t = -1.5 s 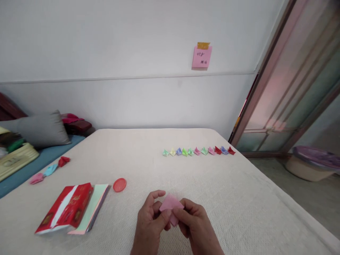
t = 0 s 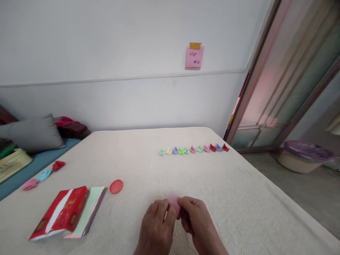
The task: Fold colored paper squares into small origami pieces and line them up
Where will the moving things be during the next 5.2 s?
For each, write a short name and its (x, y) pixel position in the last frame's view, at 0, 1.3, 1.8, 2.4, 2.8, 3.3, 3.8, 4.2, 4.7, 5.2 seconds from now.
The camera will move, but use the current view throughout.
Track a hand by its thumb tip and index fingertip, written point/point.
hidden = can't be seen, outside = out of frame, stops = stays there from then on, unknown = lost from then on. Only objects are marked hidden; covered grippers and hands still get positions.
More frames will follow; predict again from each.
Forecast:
pink origami paper: (174, 204) (165, 206) (164, 206) (163, 211) (165, 211) (168, 212) (169, 213) (171, 211) (170, 212) (169, 216)
left hand: (169, 213)/(178, 206) (167, 203)/(165, 213) (168, 204)/(163, 213) (164, 203)/(164, 211) (159, 200)/(169, 210) (164, 207)/(167, 216) (165, 208)/(168, 218) (166, 209)/(168, 220) (167, 210)/(170, 221) (167, 210)/(171, 223)
right hand: (177, 196)/(178, 214) (167, 204)/(164, 205) (167, 201)/(161, 204) (169, 212)/(165, 208) (171, 212)/(167, 211) (170, 206)/(170, 213) (177, 209)/(169, 215) (175, 202)/(172, 215) (174, 203)/(172, 216) (172, 207)/(172, 223)

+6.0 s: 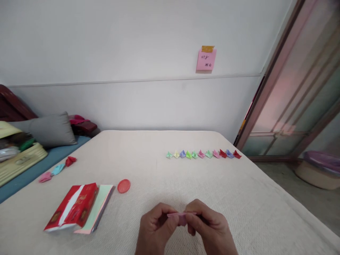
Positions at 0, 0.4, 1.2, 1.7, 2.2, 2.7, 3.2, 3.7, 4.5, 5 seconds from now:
pink origami paper: (181, 219) (180, 219) (179, 223) (179, 217) (179, 211) (175, 209) (178, 209) (181, 210) (181, 220) (180, 217)
left hand: (179, 215)/(181, 220) (174, 211)/(176, 220) (179, 212)/(178, 225) (173, 206)/(172, 218) (181, 213)/(184, 217) (176, 210)/(181, 215) (175, 210)/(177, 216) (174, 206)/(175, 219) (182, 216)/(177, 222) (180, 210)/(173, 219)
right hand: (185, 213)/(186, 222) (184, 212)/(186, 221) (180, 213)/(182, 227) (185, 207)/(188, 222) (187, 201)/(186, 219) (187, 213)/(180, 208) (179, 207)/(187, 218) (182, 212)/(181, 219) (182, 221)/(183, 222) (180, 215)/(184, 217)

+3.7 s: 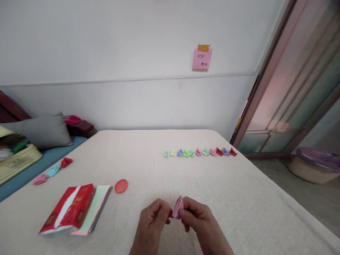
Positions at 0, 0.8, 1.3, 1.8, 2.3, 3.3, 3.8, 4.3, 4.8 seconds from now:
pink origami paper: (178, 208) (178, 217) (176, 215) (174, 211) (175, 218) (180, 210) (178, 210) (178, 211) (177, 208)
left hand: (170, 204)/(172, 217) (178, 214)/(174, 220) (177, 208)/(170, 217) (175, 212)/(171, 202) (176, 206)/(176, 217) (178, 210)/(175, 208) (179, 209)/(177, 213) (178, 216)/(178, 220) (180, 217)/(176, 216)
right hand: (178, 209)/(177, 217) (179, 219)/(180, 220) (177, 213)/(180, 214) (175, 215)/(180, 210) (174, 213)/(179, 222) (182, 210)/(184, 209) (178, 208)/(181, 215) (183, 217)/(183, 221) (184, 215)/(181, 222)

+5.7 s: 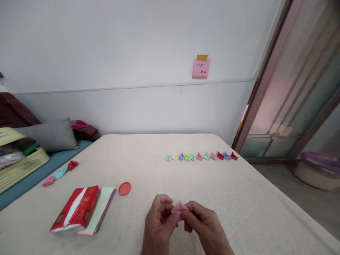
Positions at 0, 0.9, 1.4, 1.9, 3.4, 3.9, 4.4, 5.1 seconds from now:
pink origami paper: (180, 210) (178, 212) (177, 210) (177, 210) (177, 205) (176, 208) (175, 215) (179, 219)
left hand: (177, 210)/(172, 203) (177, 210)/(171, 199) (177, 208)/(169, 193) (178, 207)/(170, 195) (179, 206)/(176, 210) (177, 208)/(172, 211) (177, 211)/(171, 215) (179, 212)/(180, 218)
right hand: (181, 208)/(181, 220) (178, 210)/(181, 227) (181, 206)/(182, 222) (181, 206)/(183, 224) (180, 208)/(181, 213) (177, 208)/(177, 212) (176, 213)/(176, 216) (185, 218)/(181, 221)

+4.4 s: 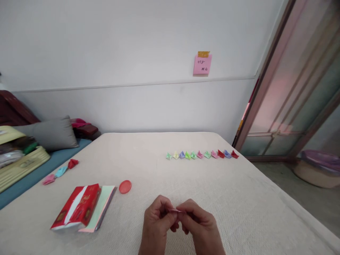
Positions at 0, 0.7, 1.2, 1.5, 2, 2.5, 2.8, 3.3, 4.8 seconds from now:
left hand: (178, 209)/(172, 213) (181, 210)/(181, 216) (179, 209)/(181, 217) (176, 207)/(179, 213) (181, 212)/(180, 211) (178, 209)/(177, 209) (179, 210)/(179, 211) (177, 207)/(177, 209) (177, 202)/(179, 221)
right hand: (177, 211)/(177, 214) (186, 217)/(183, 219) (185, 221)/(179, 221) (182, 219)/(174, 220) (182, 212)/(183, 218) (186, 216)/(178, 216) (187, 214)/(183, 222) (181, 209)/(177, 213) (180, 209)/(184, 224)

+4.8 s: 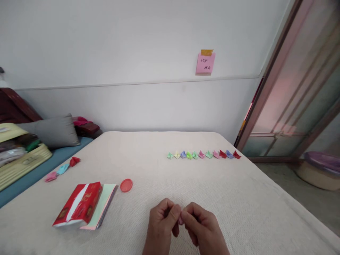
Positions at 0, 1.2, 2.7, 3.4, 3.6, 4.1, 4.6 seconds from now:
pink origami paper: (181, 219) (182, 210) (184, 208) (184, 208) (184, 209) stops
left hand: (179, 202)/(181, 220) (178, 206)/(181, 206) (182, 211)/(187, 213) (183, 212)/(188, 214) (183, 210)/(187, 213) (178, 209)/(182, 208) (179, 210)/(186, 211)
right hand: (182, 209)/(185, 224) (187, 199)/(182, 208) (193, 211)/(189, 214) (191, 209)/(190, 214) (190, 208)/(191, 218) (190, 209)/(192, 220) (190, 211)/(189, 222)

